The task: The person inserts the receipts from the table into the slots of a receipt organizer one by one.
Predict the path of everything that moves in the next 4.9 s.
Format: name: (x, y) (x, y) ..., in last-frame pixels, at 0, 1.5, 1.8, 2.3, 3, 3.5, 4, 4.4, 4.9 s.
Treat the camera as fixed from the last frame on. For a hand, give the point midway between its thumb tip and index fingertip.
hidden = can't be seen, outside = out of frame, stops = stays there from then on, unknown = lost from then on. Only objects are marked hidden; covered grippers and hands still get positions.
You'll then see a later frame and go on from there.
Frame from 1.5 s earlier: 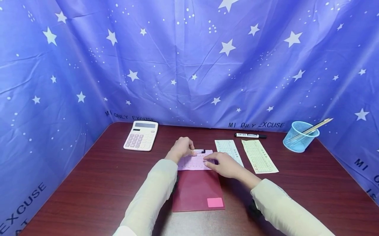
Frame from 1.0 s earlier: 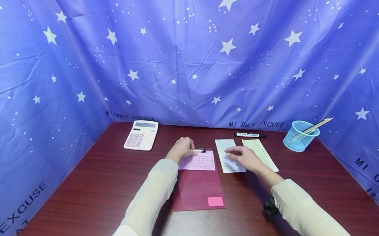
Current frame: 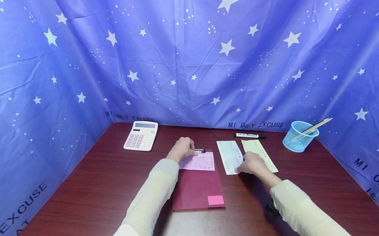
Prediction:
white receipt: (230, 157) (214, 168) (200, 170) (196, 168) (197, 166) (196, 166) stops
right hand: (243, 171) (232, 158) (217, 163) (214, 165) (213, 164) (211, 163) stops

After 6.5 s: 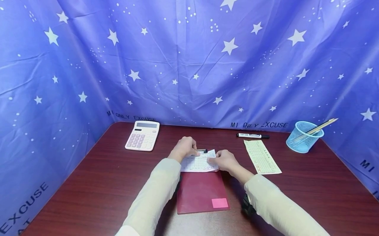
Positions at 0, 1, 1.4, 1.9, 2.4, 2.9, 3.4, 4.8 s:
right hand: (215, 162) (214, 165) (214, 165) (216, 165) (217, 163) (217, 163) (216, 163) (257, 155)

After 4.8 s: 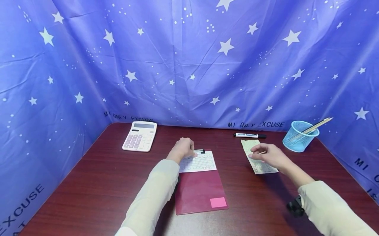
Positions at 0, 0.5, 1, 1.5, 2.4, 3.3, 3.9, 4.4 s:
yellow receipt: (258, 159) (258, 157) (259, 157) (258, 158) (241, 149) (200, 168) (197, 168) (196, 166)
right hand: (253, 155) (271, 162) (274, 167) (275, 166) (264, 148) (217, 161) (211, 165) (211, 164)

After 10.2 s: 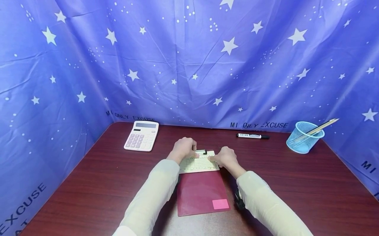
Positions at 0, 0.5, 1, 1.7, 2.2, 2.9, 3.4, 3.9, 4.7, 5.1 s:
yellow receipt: (198, 162) (199, 163) (198, 162) (198, 162) (197, 162) (205, 160) stops
dark red clipboard: (201, 182) (201, 182) (200, 183) (200, 182) (200, 181) (207, 178) stops
left hand: (199, 156) (200, 156) (198, 155) (185, 163) (187, 163) (197, 159) (198, 153) (198, 153) (198, 152) (201, 156)
right hand: (216, 161) (216, 161) (215, 162) (216, 159) (208, 160) (218, 159) stops

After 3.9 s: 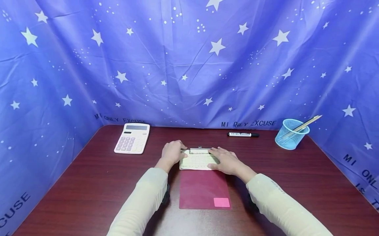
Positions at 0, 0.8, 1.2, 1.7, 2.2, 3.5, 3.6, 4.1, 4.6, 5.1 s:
left hand: (189, 153) (189, 153) (193, 156) (192, 161) stops

